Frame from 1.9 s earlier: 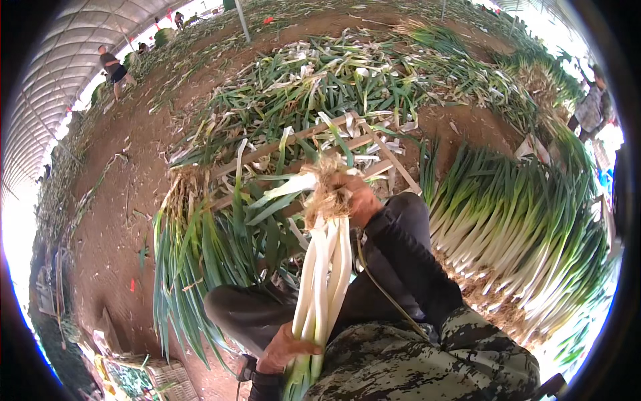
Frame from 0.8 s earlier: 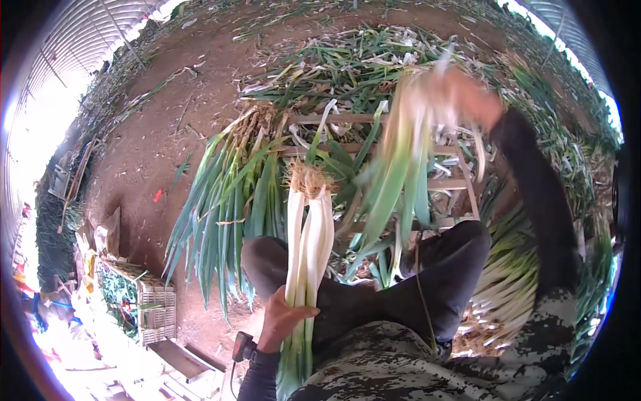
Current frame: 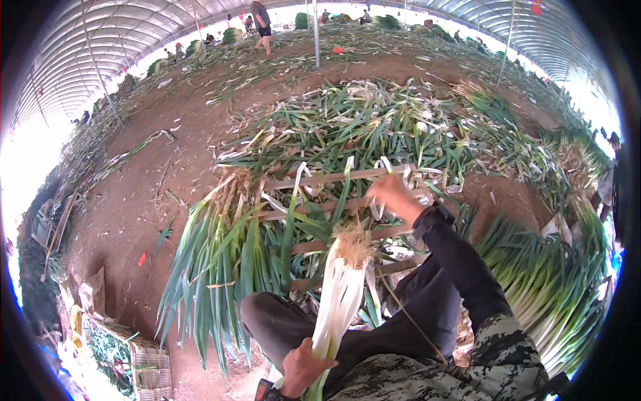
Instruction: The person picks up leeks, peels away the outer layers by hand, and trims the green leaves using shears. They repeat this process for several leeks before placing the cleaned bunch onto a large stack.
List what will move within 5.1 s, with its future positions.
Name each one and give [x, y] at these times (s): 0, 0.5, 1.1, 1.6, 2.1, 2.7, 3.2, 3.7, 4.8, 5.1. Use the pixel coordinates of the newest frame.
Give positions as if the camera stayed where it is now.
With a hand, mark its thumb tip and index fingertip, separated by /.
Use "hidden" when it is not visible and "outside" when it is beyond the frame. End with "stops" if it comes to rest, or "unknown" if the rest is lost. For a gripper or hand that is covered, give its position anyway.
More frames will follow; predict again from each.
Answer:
bunch of peeled leeks: [329, 331] [389, 270] [489, 275] [501, 280] [527, 291] hidden hidden hidden hidden hidden
left hand: [336, 362]/[314, 346] [341, 321]/[334, 298] [381, 300]/[387, 276] [376, 296]/[375, 294] [433, 278]/[419, 266] [479, 151]/[460, 140] [455, 183]/[438, 184] [497, 228]/[488, 221] [561, 237]/[559, 239] [422, 265]/[417, 271]
right hand: [377, 194]/[380, 199] [383, 268]/[385, 257] [399, 298]/[382, 276] [416, 291]/[406, 276] [431, 292]/[428, 280] unknown

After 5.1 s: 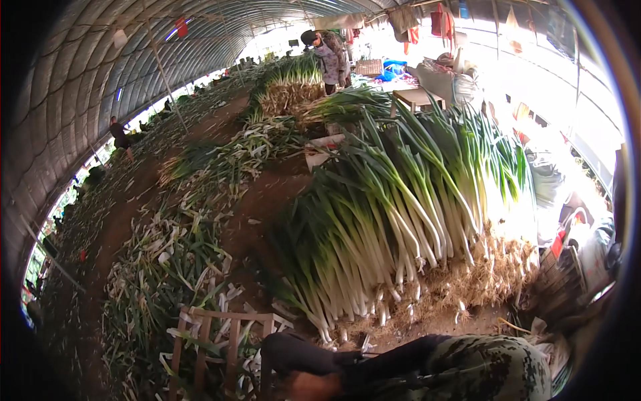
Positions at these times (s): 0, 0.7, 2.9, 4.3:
metal trimming tool with hose: hidden hidden [217, 385] [207, 372]
left hand: [259, 386]/[266, 388] outside outside outside
right hand: [291, 399]/[276, 393] outside [237, 374]/[228, 372] [217, 372]/[213, 369]

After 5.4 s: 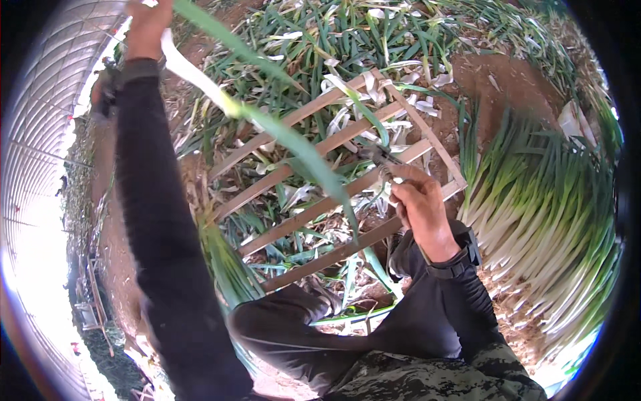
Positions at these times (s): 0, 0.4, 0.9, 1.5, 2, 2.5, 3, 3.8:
metal trimming tool with hose: [379, 157] [313, 237] [307, 287] [321, 265] [323, 288] [331, 305] [319, 273] [357, 279]
leek with green leaves: hidden hidden hidden hidden [224, 238] [231, 236] [250, 242] [291, 252]
left hand: outside/[149, 4] [330, 256]/[325, 235] [310, 287]/[306, 264] [322, 279]/[323, 277] [223, 256]/[219, 255] [235, 250]/[230, 248] [238, 251]/[234, 255] [287, 271]/[289, 262]
right hand: [397, 187]/[392, 174] [353, 265]/[334, 248] [338, 311]/[325, 298] [327, 296]/[314, 270] [337, 309]/[338, 296] [346, 321]/[339, 301] [330, 302]/[336, 292] [362, 309]/[372, 299]

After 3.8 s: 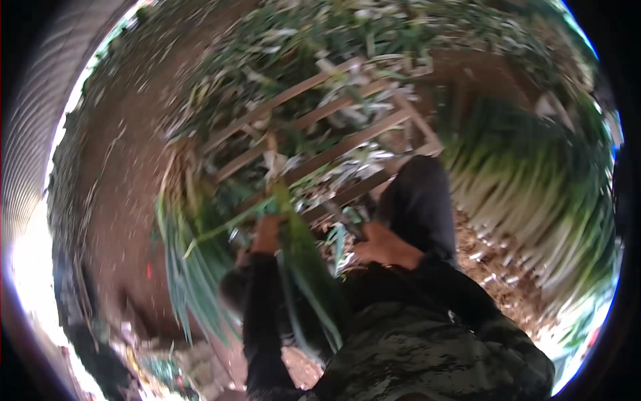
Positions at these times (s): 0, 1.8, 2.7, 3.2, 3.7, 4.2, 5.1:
metal trimming tool with hose: [348, 223] [300, 183] [301, 171] [326, 210] [335, 177] [336, 151] [310, 167]
leek with green leaves: [284, 206] [289, 200] [284, 196] [289, 199] [253, 172] [305, 185] [304, 201]
left hand: [279, 226]/[281, 218] [295, 211]/[288, 218] [298, 215]/[288, 203] [296, 209]/[293, 206] [262, 178]/[270, 173] [323, 190]/[323, 192] [205, 212]/[200, 208]
right hand: [354, 252]/[362, 245] [307, 199]/[316, 197] [316, 182]/[323, 182] [343, 228]/[347, 218] [349, 203]/[355, 189] [355, 170]/[362, 161] [324, 189]/[325, 176]

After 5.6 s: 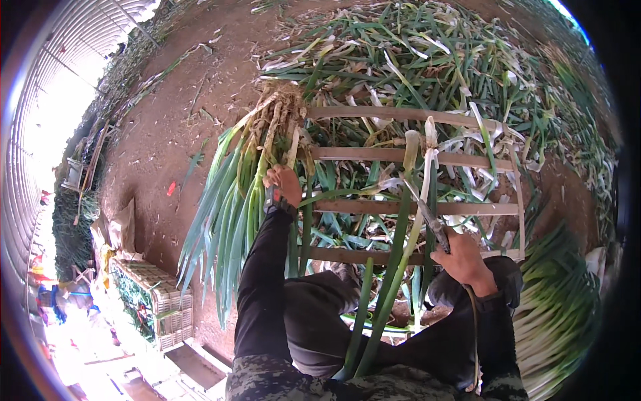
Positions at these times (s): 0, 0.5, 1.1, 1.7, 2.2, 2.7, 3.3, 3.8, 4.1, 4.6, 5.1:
metal trimming tool with hose: [433, 223] [454, 208] [478, 225] [410, 291] [399, 277] [390, 229] [390, 203] [387, 189] [389, 193] [388, 181] [454, 214]
leek with green leaves: [263, 165] [307, 165] outside [368, 233] [372, 236] [375, 238] [374, 224] [372, 220] [374, 217] [371, 219] [358, 211]
left hand: [288, 181]/[285, 176] [316, 172]/[309, 153] outside [360, 217]/[364, 217] [357, 219]/[361, 221] [359, 232]/[358, 230] [376, 223]/[366, 220] [379, 226]/[365, 221] [382, 223]/[371, 213] [382, 218]/[373, 205] [365, 201]/[370, 191]
right hand: [435, 255]/[440, 237] [450, 232]/[459, 225] [466, 247]/[465, 252] [408, 315]/[414, 304] [403, 306]/[413, 294] [391, 243]/[401, 242] [394, 220]/[402, 219] [391, 209]/[398, 209] [393, 214]/[401, 213] [394, 194]/[401, 196] [451, 237]/[456, 229]

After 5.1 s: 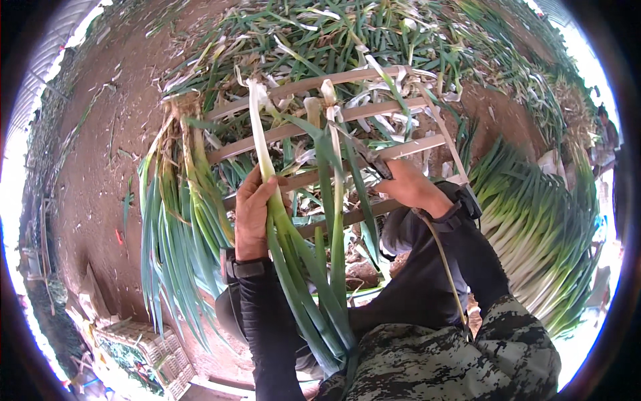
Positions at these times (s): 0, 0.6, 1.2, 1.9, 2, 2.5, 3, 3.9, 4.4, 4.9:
metal trimming tool with hose: [373, 160] [376, 165] [356, 165] [352, 168] [357, 167] [348, 229] [336, 229] [300, 170] [285, 141] [326, 174]
leek with green leaves: [271, 188] [345, 189] [332, 200] stops
leek with green leaves: hidden hidden [200, 193] [202, 135] [187, 121] [281, 193] [285, 193] [285, 187] [284, 185] [273, 189]
left hand: [275, 177]/[279, 166] [346, 192]/[349, 182] [209, 207]/[195, 204] [187, 172]/[180, 164] [175, 155]/[173, 148] [287, 203]/[287, 199] [289, 201]/[288, 202] [294, 205]/[291, 205] [294, 206]/[292, 203] [275, 196]/[280, 191]
right hand: [377, 183]/[381, 174] [382, 183]/[386, 176] [371, 186]/[374, 168] [359, 192]/[364, 179] [364, 194]/[368, 185] [355, 255]/[368, 251] [346, 254]/[356, 246] [306, 187]/[317, 184] [295, 158]/[304, 155] [340, 196]/[356, 192]

